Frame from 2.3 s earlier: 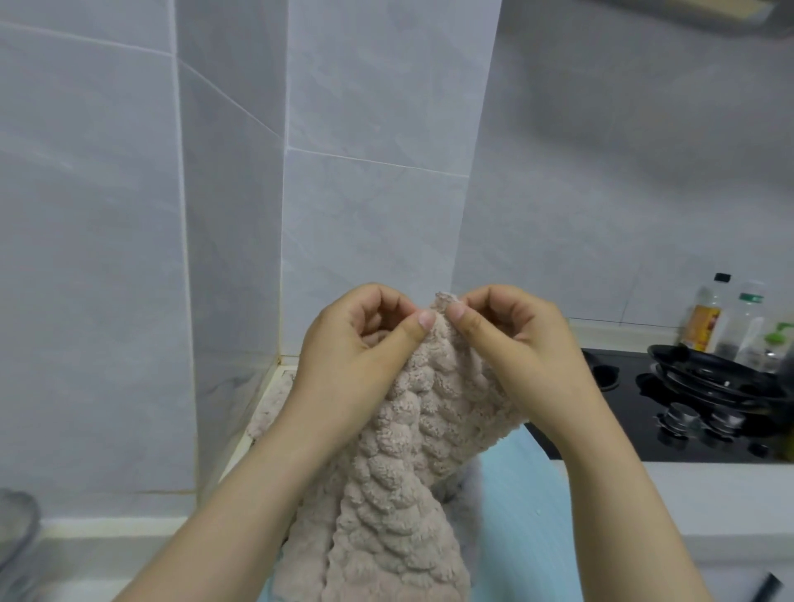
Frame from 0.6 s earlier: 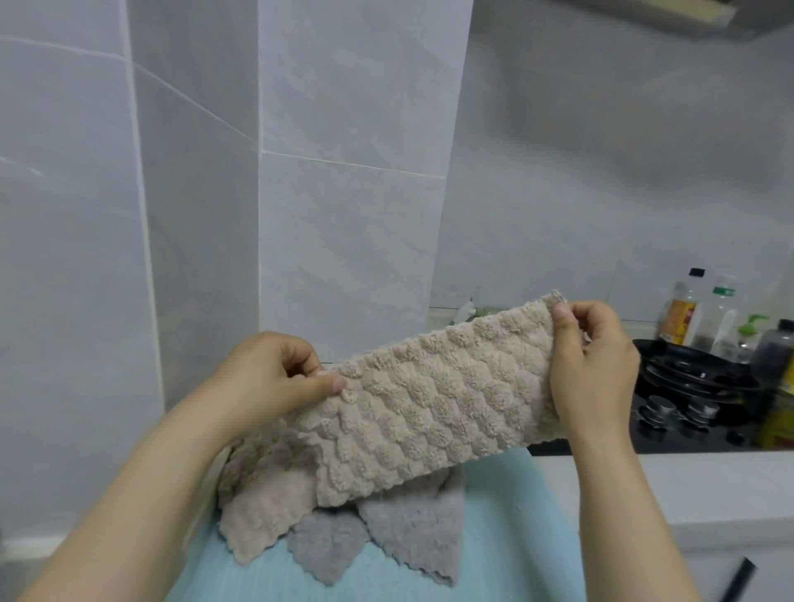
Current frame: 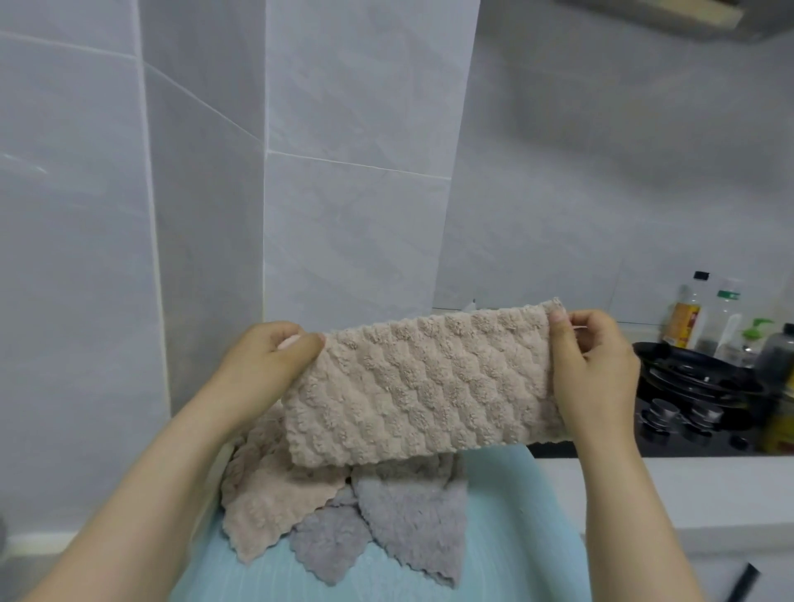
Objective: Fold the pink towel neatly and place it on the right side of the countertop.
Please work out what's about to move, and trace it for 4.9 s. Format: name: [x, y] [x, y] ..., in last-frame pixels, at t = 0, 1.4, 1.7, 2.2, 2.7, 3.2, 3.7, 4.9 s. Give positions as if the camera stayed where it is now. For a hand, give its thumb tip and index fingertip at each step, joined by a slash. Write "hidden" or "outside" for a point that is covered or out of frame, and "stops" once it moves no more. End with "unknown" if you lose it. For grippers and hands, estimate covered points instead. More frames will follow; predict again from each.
pink textured towel: [424, 385] [366, 417] [366, 369] [367, 359] [484, 278] outside outside outside
left hand: [331, 336]/[297, 372] [374, 334]/[380, 343] [324, 306]/[324, 327] [303, 302]/[312, 316] [381, 264]/[396, 279] outside outside outside
right hand: [559, 308]/[554, 325] [375, 350]/[378, 334] [404, 322]/[422, 334] [420, 307]/[450, 355] [520, 259]/[520, 328] outside outside outside

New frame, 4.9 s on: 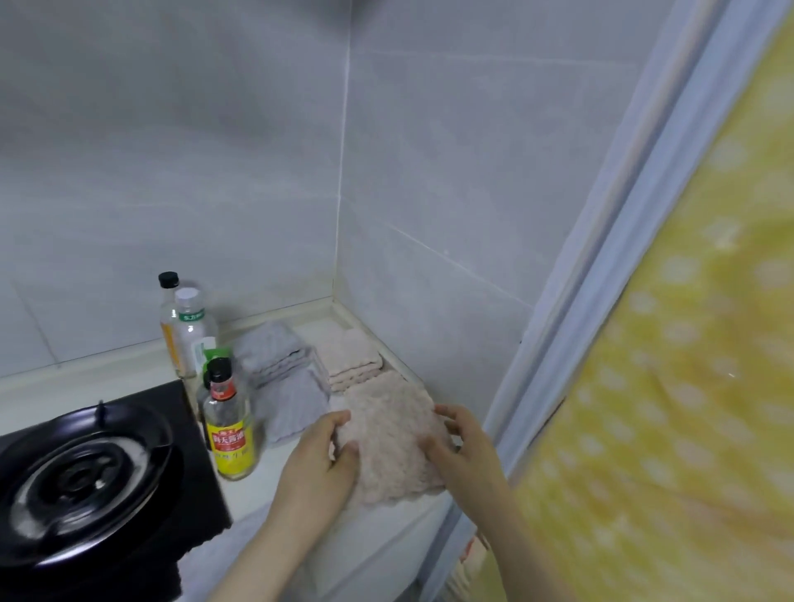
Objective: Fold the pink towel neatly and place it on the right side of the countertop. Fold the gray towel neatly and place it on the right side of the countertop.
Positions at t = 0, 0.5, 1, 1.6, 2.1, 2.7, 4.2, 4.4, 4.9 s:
pink textured towel: [388, 439] [377, 408] [332, 465] [336, 480] [351, 459] stops
left hand: [350, 441]/[350, 410] [352, 399]/[345, 382] [303, 475]/[295, 448] [306, 499]/[294, 465] [229, 507]/[210, 484] unknown
right hand: [424, 432]/[428, 406] [401, 391]/[402, 374] [355, 453]/[352, 425] [360, 464]/[360, 441] [263, 463]/[256, 437] unknown

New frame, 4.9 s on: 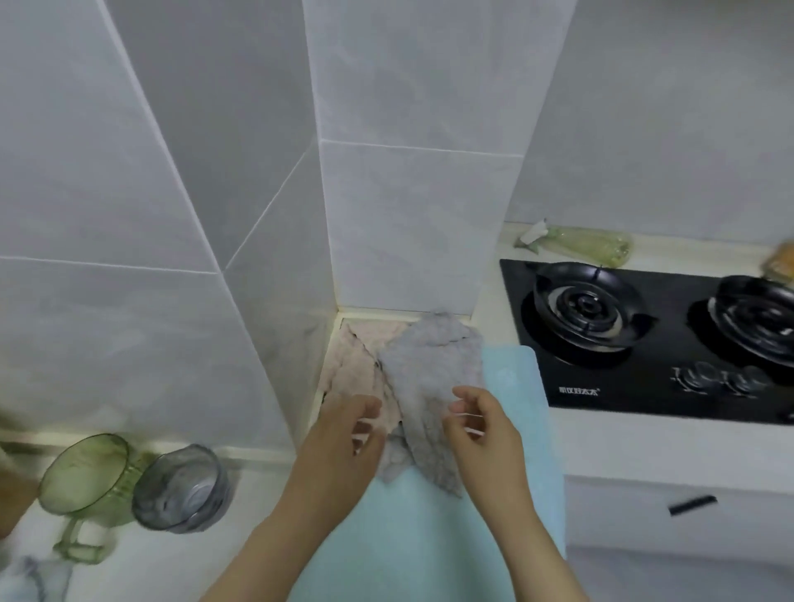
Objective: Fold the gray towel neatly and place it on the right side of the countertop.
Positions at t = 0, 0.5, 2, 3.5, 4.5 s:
gray textured towel: [432, 382] [432, 382] [402, 593] outside outside
left hand: [378, 426]/[387, 405] [373, 434]/[381, 422] outside outside outside
right hand: [450, 418]/[449, 391] [414, 440]/[420, 421] outside outside outside

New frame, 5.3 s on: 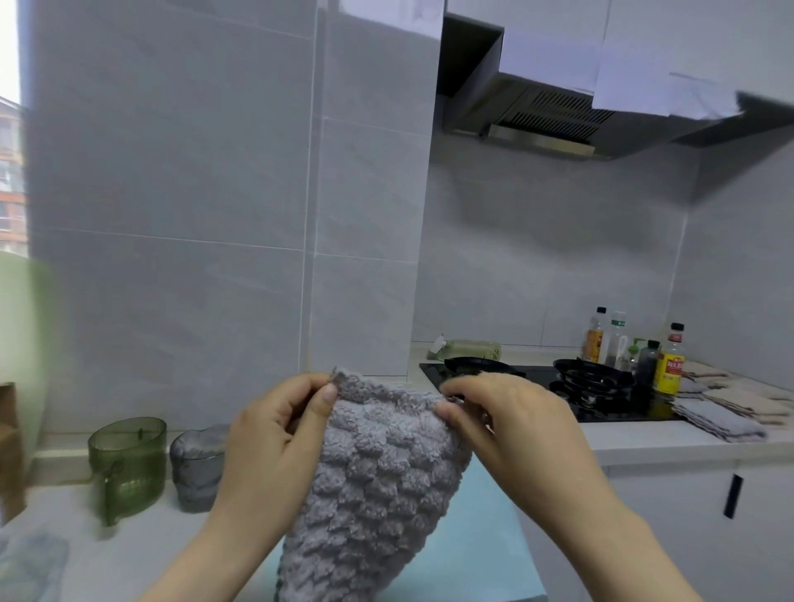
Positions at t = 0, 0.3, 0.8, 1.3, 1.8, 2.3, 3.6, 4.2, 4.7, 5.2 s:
gray textured towel: [375, 484] [390, 489] [391, 506] [402, 524] [428, 521] [451, 489] [425, 522] [395, 552] [387, 562] [381, 564]
left hand: [339, 383]/[346, 407] [336, 370]/[345, 396] [380, 393]/[394, 392] [404, 422]/[394, 419] [404, 481]/[390, 485] [371, 523]/[366, 538] [327, 446]/[320, 466] [390, 481]/[385, 477] [387, 476]/[388, 491] [377, 466]/[380, 478]
right hand: [436, 403]/[438, 404] [439, 379]/[455, 395] [417, 405]/[413, 384] [410, 410]/[413, 418] [443, 373]/[448, 390] [515, 348]/[511, 363] [527, 440]/[524, 453] [420, 469]/[429, 484] [403, 489]/[402, 489] [387, 497]/[416, 486]

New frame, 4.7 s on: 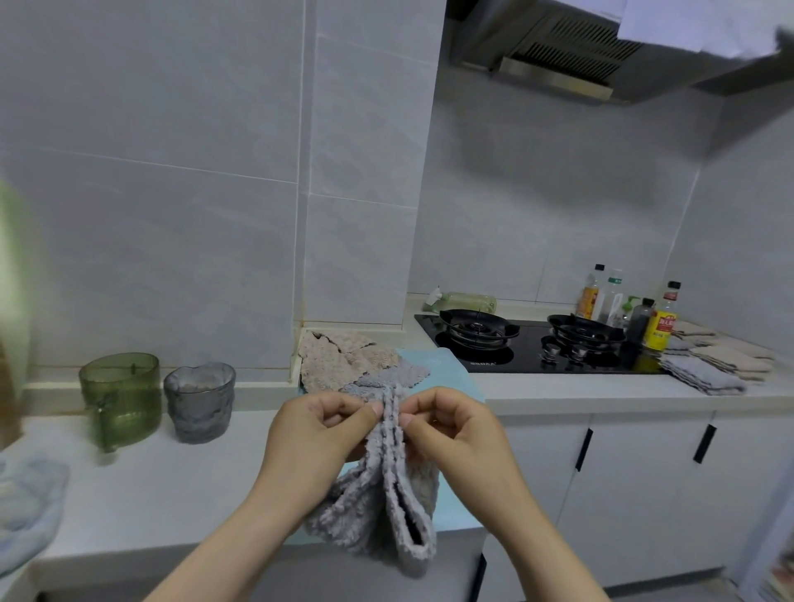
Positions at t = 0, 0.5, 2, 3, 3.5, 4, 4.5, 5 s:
gray textured towel: [382, 487] [374, 487] [366, 444] [451, 290] [651, 191] [768, 231] [749, 267] [758, 312]
left hand: [383, 409]/[384, 422] [373, 399]/[376, 410] [322, 378]/[329, 380] [418, 284]/[420, 265] [605, 190]/[597, 176] [726, 228]/[709, 213] [721, 261]/[708, 250] [737, 310]/[721, 300]
right hand: [399, 421]/[398, 421] [383, 427]/[412, 418] [410, 404]/[384, 409] [477, 288]/[474, 307] [678, 207]/[672, 211] [792, 230]/[777, 241] [773, 271]/[766, 269] [770, 313]/[761, 311]

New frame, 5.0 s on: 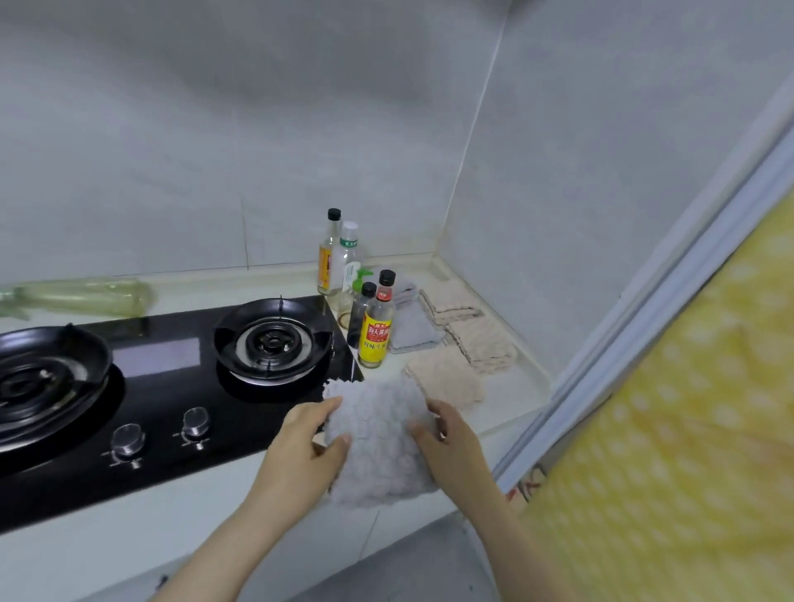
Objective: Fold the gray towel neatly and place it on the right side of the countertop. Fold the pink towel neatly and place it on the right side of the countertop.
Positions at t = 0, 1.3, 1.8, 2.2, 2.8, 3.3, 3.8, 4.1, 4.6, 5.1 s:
gray textured towel: [378, 438] [389, 416] [401, 401] [405, 416] hidden hidden hidden hidden hidden hidden
left hand: [345, 435]/[341, 397] [375, 434]/[359, 401] [379, 404]/[368, 380] [316, 409]/[295, 385] unknown
right hand: [415, 419]/[421, 395] [407, 407]/[410, 396] [408, 379]/[406, 359] [341, 374]/[334, 355] outside unknown

